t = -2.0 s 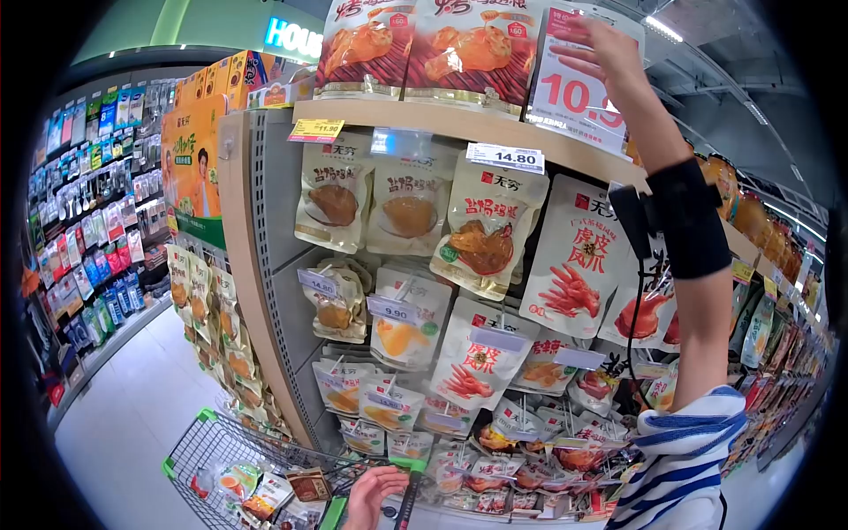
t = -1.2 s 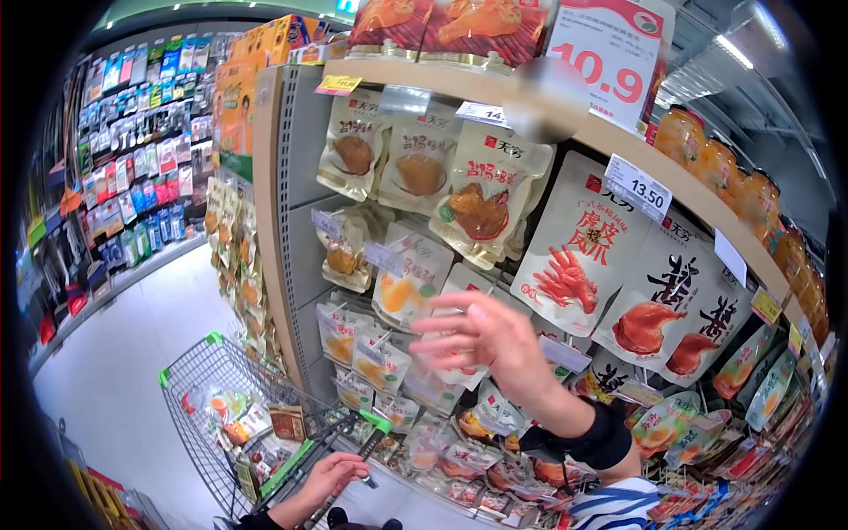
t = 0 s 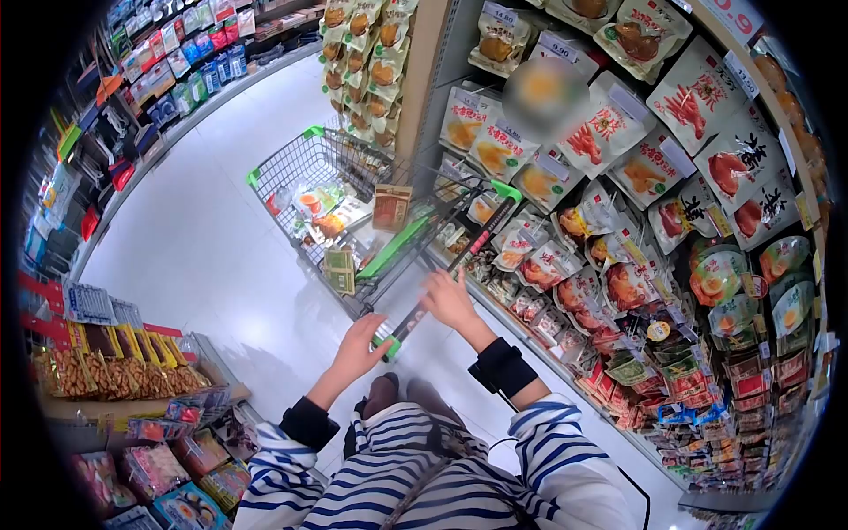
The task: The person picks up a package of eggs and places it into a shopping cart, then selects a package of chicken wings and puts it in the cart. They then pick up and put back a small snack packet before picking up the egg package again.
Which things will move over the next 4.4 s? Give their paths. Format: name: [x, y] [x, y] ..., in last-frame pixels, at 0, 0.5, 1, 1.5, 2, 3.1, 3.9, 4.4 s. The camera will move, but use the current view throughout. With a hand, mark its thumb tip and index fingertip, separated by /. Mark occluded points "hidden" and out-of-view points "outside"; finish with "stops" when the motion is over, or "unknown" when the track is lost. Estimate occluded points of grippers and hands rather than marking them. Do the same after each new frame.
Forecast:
wire shopping cart with green trim: [367, 225] [371, 231] [379, 239] [387, 243] [382, 247] [388, 237] stops
left hand: [390, 342]/[383, 319] [411, 355]/[405, 334] [440, 373]/[434, 353] [445, 383]/[444, 355] [303, 339]/[305, 323] [307, 262]/[312, 253] [356, 218]/[358, 217] [393, 248]/[388, 246]
right hand: [422, 296]/[428, 285] [433, 303]/[440, 300] [459, 319]/[464, 315] [470, 319]/[472, 318] [466, 293]/[465, 290] [374, 289]/[375, 284] [376, 248]/[377, 248] [381, 250]/[383, 249]

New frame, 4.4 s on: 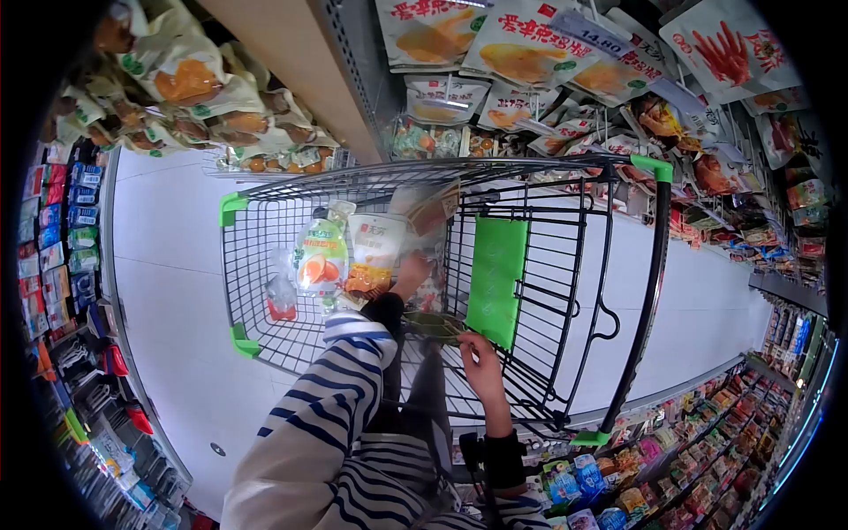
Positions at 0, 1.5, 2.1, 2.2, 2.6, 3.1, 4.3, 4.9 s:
white and red roasted chicken wing packet: hidden [548, 494] outside outside outside outside [597, 529] [637, 510]
left hand: [435, 261]/[424, 257] [517, 499]/[513, 495] outside outside outside outside outside [624, 520]/[632, 513]
right hand: [464, 347]/[463, 340] [561, 503]/[559, 480] outside outside outside outside outside/[586, 529] [624, 519]/[629, 506]

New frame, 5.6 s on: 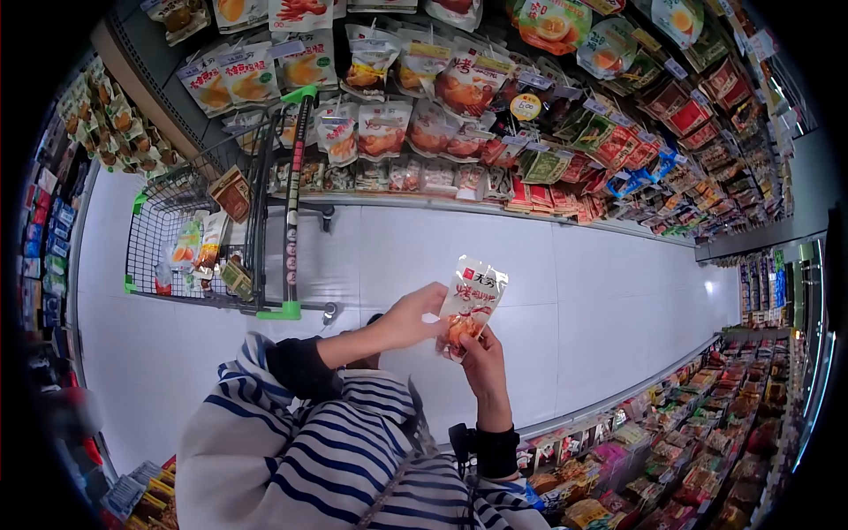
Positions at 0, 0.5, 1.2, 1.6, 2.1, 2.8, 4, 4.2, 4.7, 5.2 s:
white and red roasted chicken wing packet: [470, 306] [466, 238] [526, 184] [482, 170] [443, 165] [420, 196] [408, 175] stops
left hand: [448, 325]/[453, 303] [448, 258]/[449, 238] [522, 195]/[514, 184] [486, 185]/[474, 173] [449, 176]/[435, 167] [384, 212]/[375, 210] [380, 240]/[376, 240] [380, 240]/[376, 241] [381, 234]/[377, 235] [385, 231]/[381, 232]
right hand: [464, 335]/[459, 322] [469, 260]/[462, 250] [535, 200]/[524, 196] [515, 191]/[508, 190] [475, 184]/[474, 184] [434, 204]/[436, 204] [410, 177]/[410, 178] [409, 178]/[409, 178] [412, 184]/[413, 183] [416, 182]/[417, 180]

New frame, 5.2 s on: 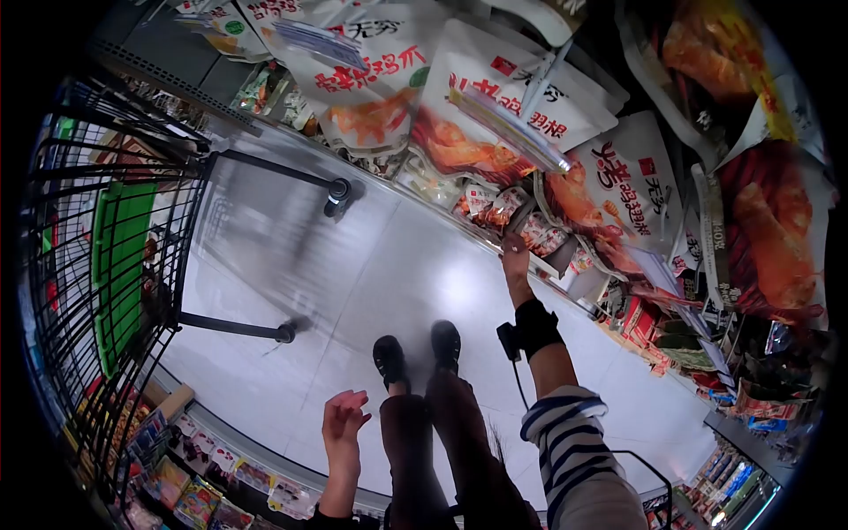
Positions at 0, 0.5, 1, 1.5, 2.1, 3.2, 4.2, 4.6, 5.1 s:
left hand: [358, 408]/[352, 395] [349, 508]/[334, 482] outside unknown
right hand: [503, 238]/[507, 232] [516, 285]/[492, 272] outside unknown

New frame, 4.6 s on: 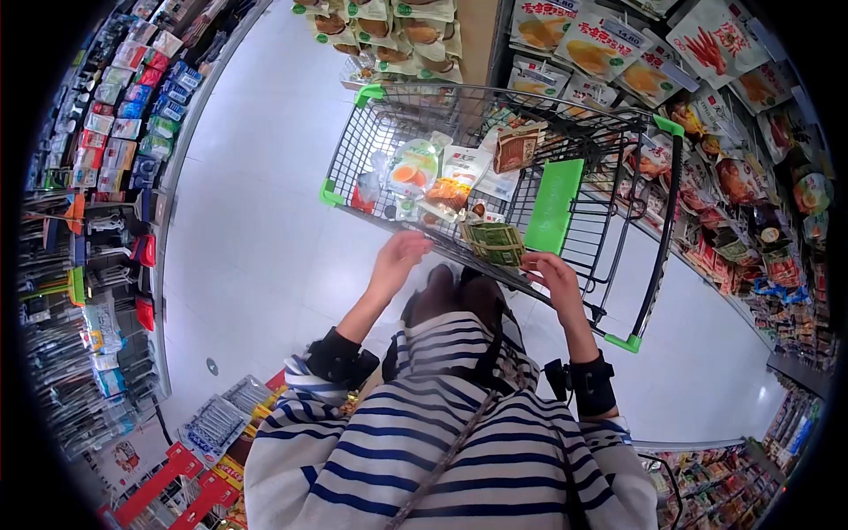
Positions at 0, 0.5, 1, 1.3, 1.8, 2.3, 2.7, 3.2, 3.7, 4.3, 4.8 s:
small cream salt-baked chicken snack packet: hidden hidden hidden hidden hidden [442, 137] [470, 112] [519, 201] [508, 223] [434, 265] [421, 269]
left hand: [417, 253]/[421, 236] [418, 199]/[421, 189] [420, 137]/[418, 138] [424, 137]/[422, 135] [433, 139]/[430, 139] [442, 134]/[442, 133] [461, 121]/[463, 117] [482, 227]/[474, 228] [480, 218]/[481, 179] [410, 218]/[434, 220] [401, 217]/[428, 227]
right hand: [541, 262]/[529, 258] [533, 231]/[523, 229] [504, 159]/[495, 160] [509, 166]/[501, 166] [513, 175]/[505, 175] [507, 173]/[500, 171] [517, 160]/[508, 158] [550, 220]/[534, 202] [533, 254]/[537, 252] [458, 301]/[469, 295] [446, 305]/[461, 304]

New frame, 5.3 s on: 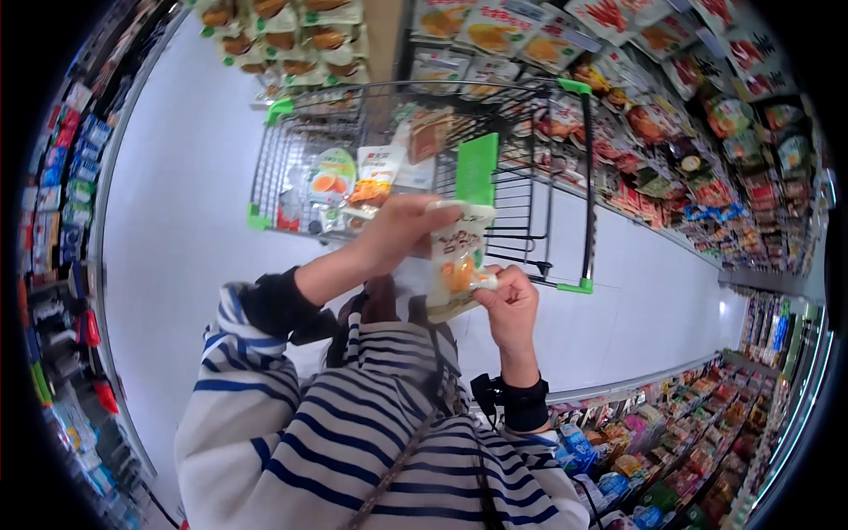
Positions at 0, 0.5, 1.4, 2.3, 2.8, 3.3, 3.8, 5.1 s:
small cream salt-baked chicken snack packet: [458, 260] [587, 336] [654, 329] [679, 258] [693, 245] [696, 247] [696, 246] [650, 202]
left hand: [454, 213]/[459, 223] [597, 313]/[594, 310] [663, 319]/[658, 311] [685, 248]/[680, 241] [695, 258]/[688, 247] [698, 261]/[691, 250] [699, 259]/[691, 248] [654, 214]/[647, 205]
right hand: [476, 294]/[490, 293] [587, 354]/[595, 353] [654, 341]/[656, 341] [684, 271]/[680, 272] [698, 257]/[693, 257] [699, 257]/[699, 257] [698, 254]/[699, 256] [662, 215]/[658, 216]

